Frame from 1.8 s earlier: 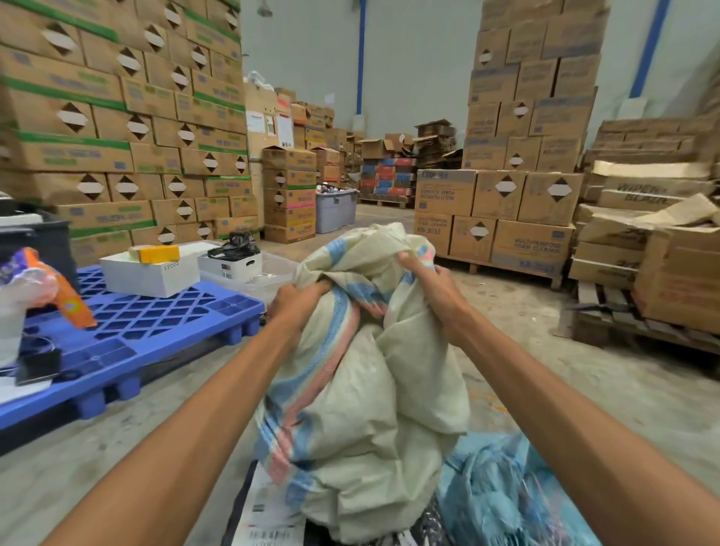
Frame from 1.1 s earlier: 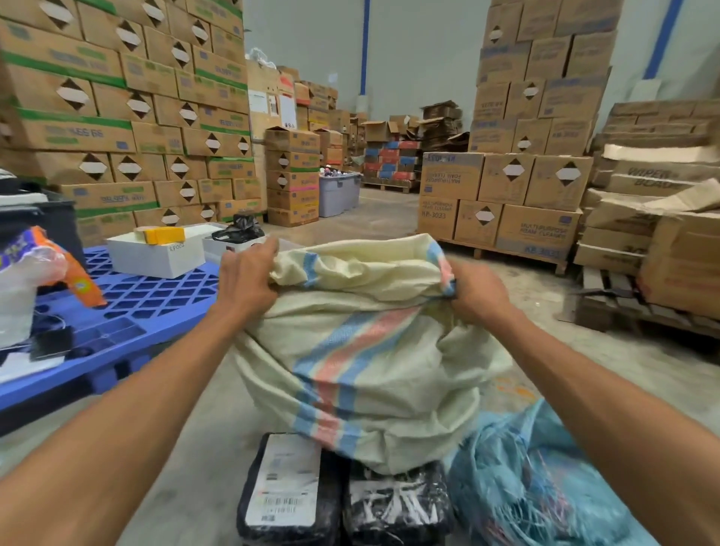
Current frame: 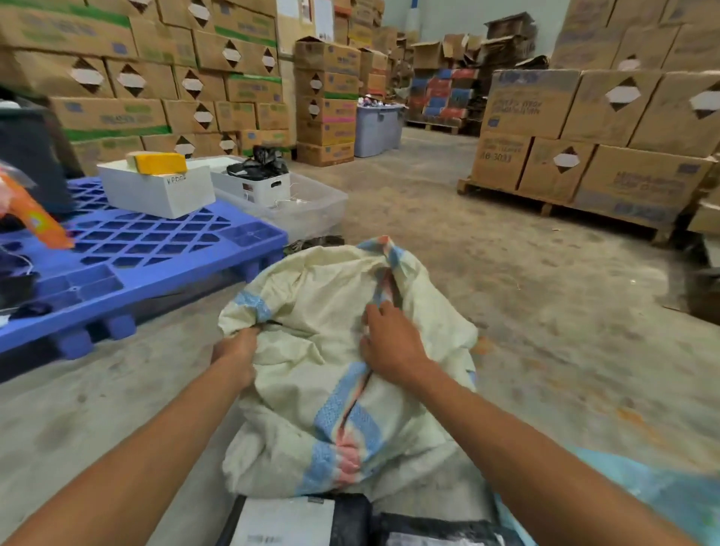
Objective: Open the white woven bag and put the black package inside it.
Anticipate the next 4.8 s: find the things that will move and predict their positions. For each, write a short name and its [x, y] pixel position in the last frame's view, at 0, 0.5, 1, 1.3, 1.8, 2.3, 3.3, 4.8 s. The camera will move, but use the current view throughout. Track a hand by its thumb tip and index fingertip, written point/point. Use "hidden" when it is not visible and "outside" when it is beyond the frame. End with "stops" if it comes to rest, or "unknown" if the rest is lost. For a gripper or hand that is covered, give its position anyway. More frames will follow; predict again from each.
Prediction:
white woven bag with stripes: [343, 371] [346, 394] [361, 374] [367, 401] [346, 382] [361, 401] [360, 383] [364, 390]
flat black taped package: [444, 533] [444, 533] [444, 533] [444, 533] [444, 533] [444, 533] [444, 533] [436, 545]
left hand: [264, 325]/[248, 338] [358, 373]/[370, 365] [270, 355]/[269, 311] [341, 442]/[354, 415] [336, 426]/[336, 429] [319, 394]/[310, 359] [330, 402]/[324, 352] [303, 532]/[282, 533]
right hand: [366, 334]/[368, 315] [395, 360]/[396, 348] [452, 364]/[461, 356] [398, 386]/[390, 379] [375, 319]/[383, 313] [414, 405]/[412, 370] [404, 367]/[413, 339] outside

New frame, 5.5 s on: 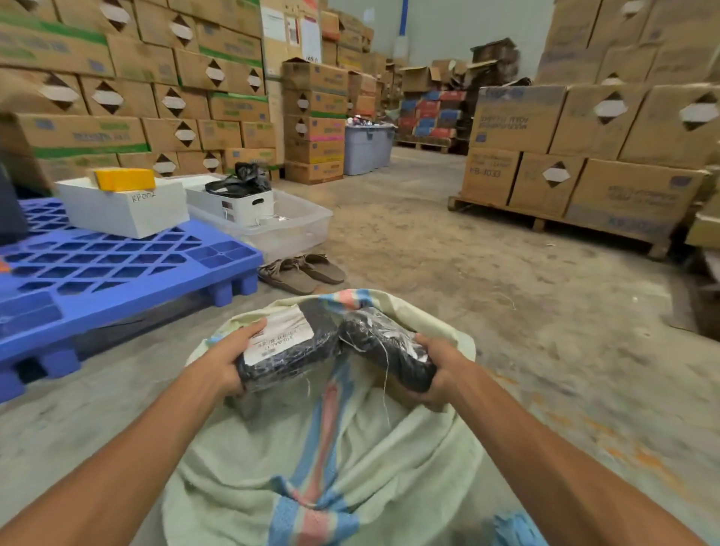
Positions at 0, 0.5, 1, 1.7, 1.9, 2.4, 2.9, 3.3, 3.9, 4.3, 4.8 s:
white woven bag with stripes: [326, 428] [326, 428] [326, 428] [326, 428] [326, 428] [326, 428] [326, 428] [326, 428] [326, 428] [326, 428] [324, 507]
flat black package with white label: [287, 343] [284, 367] [293, 388] [275, 433] stops
flat black taped package: [388, 347] [384, 376] [385, 386] [392, 424] stops
flat black package with barcode label: outside outside outside outside outside [278, 402] [288, 394] [261, 468] [268, 499] [260, 502] [255, 516]
flat black package with pinkish label: outside outside outside outside outside [424, 410] [382, 376] [378, 463] [370, 499] [369, 503] [372, 517]
left hand: [272, 323]/[280, 336] [280, 351]/[255, 370] [282, 385]/[275, 370] outside outside [242, 408]/[210, 416] [269, 380]/[253, 398] [251, 436]/[240, 456] [241, 474]/[214, 467] [260, 490]/[204, 512] outside/[180, 541]
right hand: [405, 338]/[399, 351] [407, 368]/[414, 394] [404, 397]/[409, 396] outside outside [473, 450]/[490, 430] [394, 378]/[411, 366] [393, 455]/[394, 458] [388, 489]/[433, 479] [388, 519]/[430, 502] [456, 545]/outside

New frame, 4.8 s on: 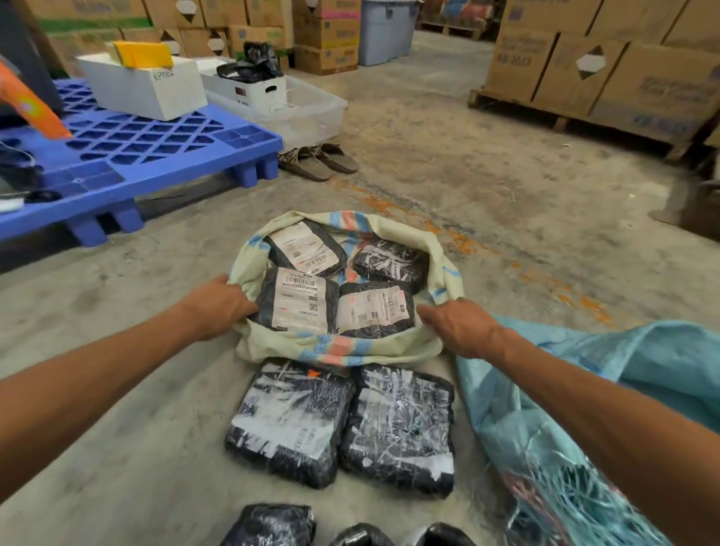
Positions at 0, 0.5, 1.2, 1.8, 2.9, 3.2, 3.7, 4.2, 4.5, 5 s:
black taped package with orange mark: [290, 419] [298, 404] [298, 405] [296, 234] [308, 240] stops
flat black taped package: [399, 428] [396, 412] [390, 411] [399, 245] [392, 252] stops
small round black wrapped package: [270, 527] [270, 527] [270, 527] [270, 527] [270, 527] outside [271, 440] [313, 273] [313, 288] [311, 295]
long black cylindrical package: [362, 536] [362, 536] [362, 536] [362, 536] [362, 536] [362, 536] [346, 490] [370, 271] [371, 281] [378, 289]
left hand: [241, 311]/[249, 313] [278, 405]/[245, 416] [307, 399]/[275, 401] [284, 206]/[294, 220] [306, 359]/[299, 332] outside/[284, 498] [281, 522]/[267, 415] [336, 295]/[297, 266] [334, 313]/[297, 269] [312, 469]/[296, 370]
right hand: [430, 321]/[427, 323] [433, 404]/[446, 440] [387, 405]/[427, 405] [418, 219]/[420, 253] [384, 347]/[389, 322] outside/[379, 522] outside/[359, 434] [349, 299]/[363, 237] [351, 307]/[357, 247] [397, 427]/[390, 362]

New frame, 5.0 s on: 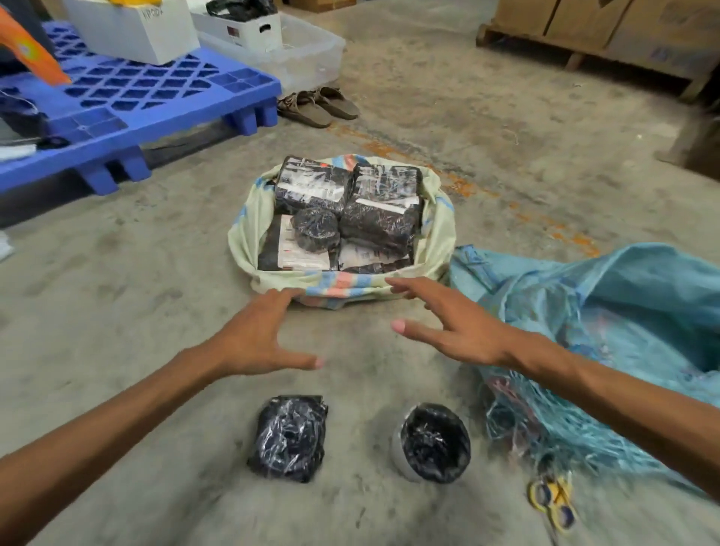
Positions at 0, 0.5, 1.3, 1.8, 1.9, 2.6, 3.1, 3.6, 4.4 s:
white woven bag with stripes: [342, 236] [342, 236] [342, 236] [342, 236] [342, 236] [342, 245] [338, 239] [346, 240] [338, 255]
short black cylindrical package: [432, 444] [420, 453] [384, 141] [373, 182] stops
small round black wrapped package: [290, 437] [304, 426] [326, 192] [327, 203] [326, 200] [314, 194] stops
left hand: [323, 362]/[306, 290] [312, 495]/[305, 393] [344, 216]/[303, 161] [340, 227]/[314, 169] [344, 225]/[315, 166] [262, 216]/[261, 234] [257, 197]/[243, 201] [246, 221]/[273, 243] [239, 265]/[249, 267]
right hand: [394, 326]/[388, 278] [433, 495]/[393, 408] [368, 153]/[383, 117] [363, 194]/[379, 159] [361, 187]/[383, 153] [443, 221]/[439, 236] [436, 197]/[451, 203] [446, 231]/[426, 241] [430, 262]/[424, 280]

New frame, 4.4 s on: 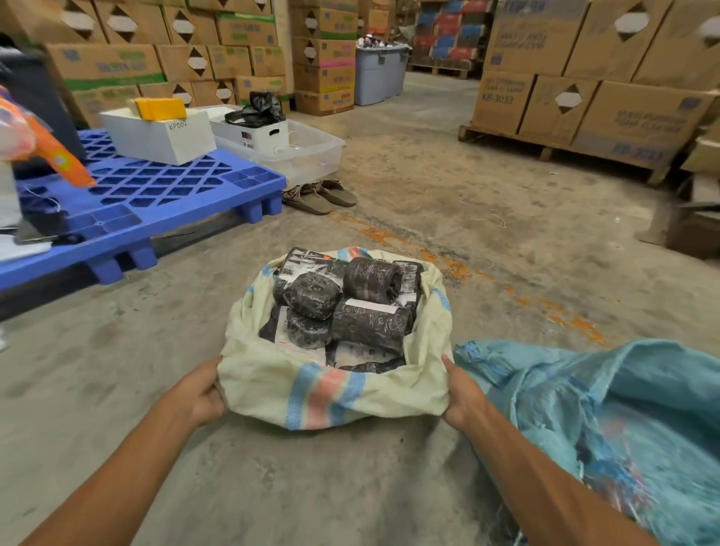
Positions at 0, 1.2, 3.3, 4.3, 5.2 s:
white woven bag with stripes: [338, 349] [350, 350] [358, 321] [340, 369] [354, 361]
left hand: [236, 364]/[246, 364] [252, 309]/[255, 326] [260, 258]/[258, 266] [271, 282]/[260, 286] [297, 300]/[268, 322]
right hand: [431, 354]/[427, 371] [459, 309]/[459, 314] [431, 206]/[429, 210] [427, 315]/[432, 302] [446, 327]/[454, 341]

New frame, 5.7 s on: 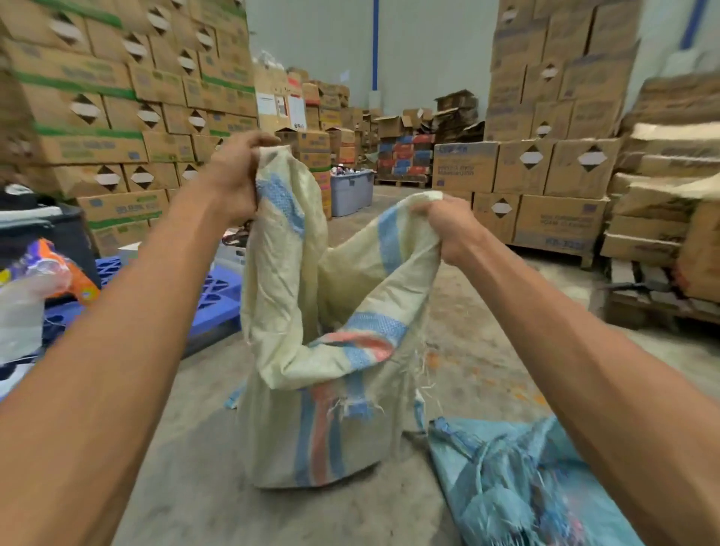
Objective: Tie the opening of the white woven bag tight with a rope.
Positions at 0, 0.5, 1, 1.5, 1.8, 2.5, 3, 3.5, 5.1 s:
white woven bag with stripes: [335, 343] [338, 394] [340, 408] [330, 258] [343, 273] [341, 283] [339, 253] [333, 269] [363, 289]
left hand: [283, 145]/[291, 156] [311, 262]/[302, 229] [324, 310]/[308, 282] outside/[303, 3] [385, 135]/[370, 100] [323, 105]/[327, 97] outside/[368, 83] [275, 90]/[293, 93] [432, 60]/[409, 80]
right hand: [408, 210]/[411, 206] [437, 337]/[441, 362] [414, 335]/[415, 340] [372, 35]/[377, 51] [378, 14]/[381, 34] [321, 212]/[332, 225] outside [404, 241]/[411, 208] [361, 189]/[387, 156]

